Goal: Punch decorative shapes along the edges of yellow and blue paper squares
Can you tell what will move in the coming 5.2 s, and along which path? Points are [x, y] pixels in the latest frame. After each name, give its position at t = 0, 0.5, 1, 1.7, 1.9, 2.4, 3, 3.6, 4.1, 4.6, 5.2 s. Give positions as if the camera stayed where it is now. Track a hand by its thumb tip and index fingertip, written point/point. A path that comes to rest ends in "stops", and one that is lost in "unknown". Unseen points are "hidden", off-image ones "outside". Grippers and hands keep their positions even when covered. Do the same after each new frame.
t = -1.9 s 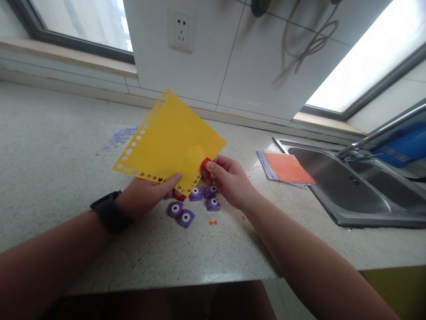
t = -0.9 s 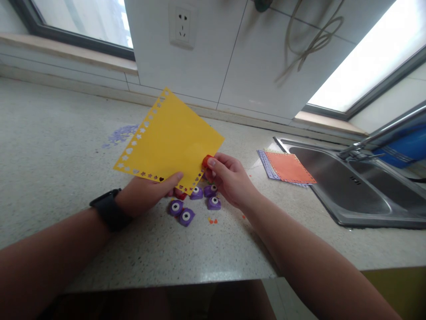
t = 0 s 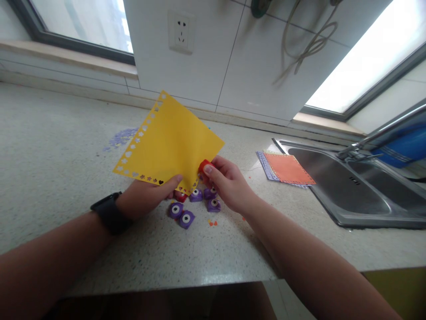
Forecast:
yellow paper square: [169, 145] [168, 145] [169, 145] [180, 148] [186, 155] [188, 156] [190, 158] [163, 135] [162, 134] [168, 137] [161, 149]
red craft punch: [204, 167] [206, 166] [208, 161] [219, 174] hidden hidden hidden [216, 170] stops
green craft punch: [214, 183] [214, 183] [214, 183] [214, 183] [214, 183] [214, 183] [214, 183] [214, 183] [211, 181] [212, 172] [267, 137]
left hand: [184, 178]/[177, 190] [185, 179]/[178, 187] [183, 176]/[175, 189] [181, 175]/[173, 183] [181, 175]/[185, 170] [182, 175]/[188, 170] [181, 177]/[189, 171] [170, 157]/[168, 165] [171, 158]/[169, 167] [174, 162]/[170, 177] [182, 169]/[169, 195]
right hand: [202, 165]/[200, 168] [206, 163]/[202, 168] [209, 159]/[206, 163] [223, 159]/[219, 158] [221, 165]/[214, 163] [221, 170]/[214, 171] [219, 171]/[214, 171] [224, 157]/[221, 159] [212, 183]/[210, 180] [213, 175]/[211, 170] [253, 150]/[263, 135]

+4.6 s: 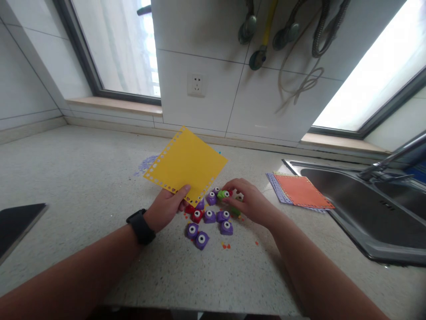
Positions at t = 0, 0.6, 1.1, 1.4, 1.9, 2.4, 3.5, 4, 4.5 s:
yellow paper square: [186, 165] [181, 176] [171, 184] [171, 185] [174, 186] [187, 179] [188, 176] stops
green craft punch: [224, 196] [262, 171] [264, 181] [263, 183] [250, 186] [242, 185] [227, 191] stops
left hand: [191, 186]/[187, 199] [198, 193]/[186, 216] [194, 194]/[182, 215] [195, 193]/[184, 216] [195, 195]/[183, 216] [196, 202]/[185, 219] [198, 203]/[195, 205] [197, 203]/[194, 209] [198, 203]/[195, 205]
right hand: [224, 198]/[222, 193] [256, 179]/[265, 165] [245, 197]/[259, 177] [243, 198]/[256, 178] [236, 197]/[239, 179] [236, 184]/[230, 184] [224, 188]/[222, 195] [224, 188]/[223, 196] [225, 189]/[222, 193]

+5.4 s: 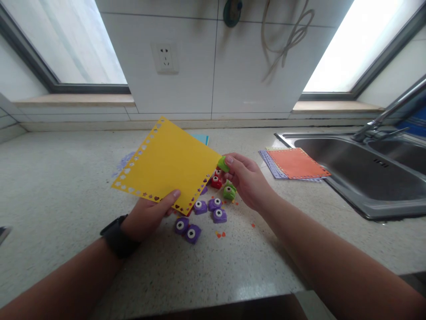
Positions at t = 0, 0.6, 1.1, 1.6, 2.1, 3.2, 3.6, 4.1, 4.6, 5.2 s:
yellow paper square: [168, 166] [164, 162] [174, 169] [185, 176] [197, 154] [200, 155] [196, 180] [190, 209] [176, 188] [165, 229]
green craft punch: [224, 164] [217, 190] [215, 194] stops
purple craft punch: [220, 215] [220, 215] [220, 215] [220, 215] [220, 215] [220, 215] [220, 215] [220, 215] [218, 217] [234, 160]
left hand: [182, 193]/[172, 202] [179, 184]/[174, 205] [180, 189]/[181, 184] [185, 195]/[184, 187] [175, 184]/[175, 194] [185, 197]/[176, 170] [150, 171]/[177, 171] [179, 201]/[189, 195] [170, 188]/[171, 181] [153, 219]/[159, 215]
right hand: [224, 157]/[220, 164] [209, 195]/[213, 193] [219, 168]/[214, 178] [221, 164]/[215, 180] [224, 160]/[220, 164] [231, 160]/[225, 159] [223, 160]/[216, 160] [213, 176]/[207, 170] [225, 228]/[229, 211] [230, 166]/[231, 157]

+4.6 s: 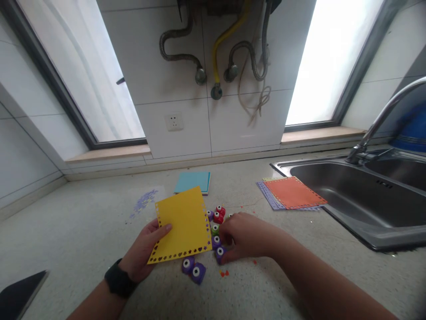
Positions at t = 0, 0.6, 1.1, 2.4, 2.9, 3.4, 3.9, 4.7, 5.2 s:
yellow paper square: [182, 226] [172, 267] [172, 275] [168, 272] [168, 276] [168, 275] stops
purple craft punch: [220, 254] [226, 198] [214, 221] [210, 228] [209, 236] [209, 230] [206, 233] [204, 242] [203, 244]
left hand: [176, 226]/[178, 219] [163, 257]/[167, 253] [159, 263]/[162, 263] [159, 265]/[160, 260] [161, 264]/[162, 260] [162, 258]/[164, 256] [162, 258]/[166, 255] [162, 264]/[164, 252] [162, 264]/[165, 250]
right hand: [225, 266]/[229, 247] [221, 205]/[223, 197] [209, 237]/[210, 213] [201, 242]/[202, 222] [199, 251]/[199, 236] [200, 237]/[199, 235] [198, 233]/[202, 241] [193, 244]/[203, 253] [192, 246]/[206, 254]

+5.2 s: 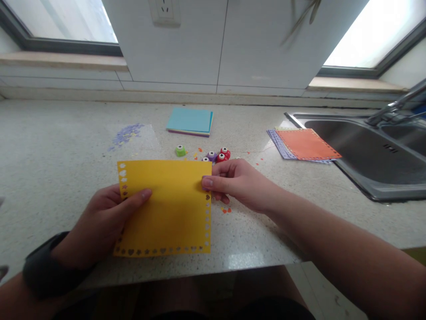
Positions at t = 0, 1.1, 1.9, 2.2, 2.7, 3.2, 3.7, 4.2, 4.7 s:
yellow paper square: [164, 207] [164, 206] [166, 205] [164, 205] [165, 203] [156, 192] [146, 179] [148, 181] [144, 177]
purple craft punch: [207, 183] [207, 184] [208, 182] [206, 181] [228, 157] [228, 197] [223, 193] [223, 188] [222, 186]
left hand: [157, 199]/[160, 186] [157, 199]/[158, 187] [155, 193]/[157, 184] [154, 193]/[157, 184] [152, 191]/[156, 185] [142, 180]/[146, 176] [133, 172]/[136, 167] [133, 171]/[138, 167] [132, 169]/[134, 164]
right hand: [199, 183]/[214, 193] [199, 187]/[219, 193] [198, 181]/[208, 191] [197, 180]/[206, 190] [224, 146]/[222, 161] [227, 216]/[225, 196] [213, 196]/[224, 194] [220, 182]/[226, 182] [216, 139]/[218, 145]

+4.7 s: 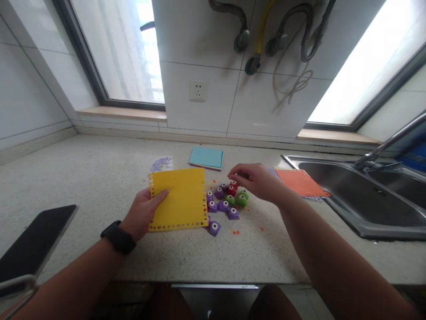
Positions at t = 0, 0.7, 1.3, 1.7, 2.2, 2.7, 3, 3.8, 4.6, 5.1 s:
yellow paper square: [178, 199] [170, 190] [170, 190] [171, 191] [180, 203] [183, 207] [183, 207] [182, 208] [182, 213] [182, 214]
purple craft punch: hidden [206, 221] [206, 221] [205, 223] [228, 172] [225, 177] [223, 179] [222, 182] [218, 191] [216, 192]
purple craft punch: [214, 228] [214, 228] [214, 228] [214, 238] stops
left hand: [173, 193]/[172, 189] [164, 185]/[164, 181] [164, 186]/[164, 182] [165, 186]/[166, 181] [173, 194]/[173, 190] [174, 199]/[174, 199] [175, 199]/[175, 200] [174, 200]/[172, 200] [177, 201]/[176, 200] [178, 202]/[177, 201]
right hand: [230, 177]/[230, 180] [209, 200]/[209, 198] [208, 207]/[207, 205] [209, 223]/[200, 220] [225, 179]/[230, 170] [223, 185]/[224, 173] [221, 186]/[223, 175] [218, 189]/[222, 177] [215, 191]/[213, 191] [214, 190]/[212, 192]

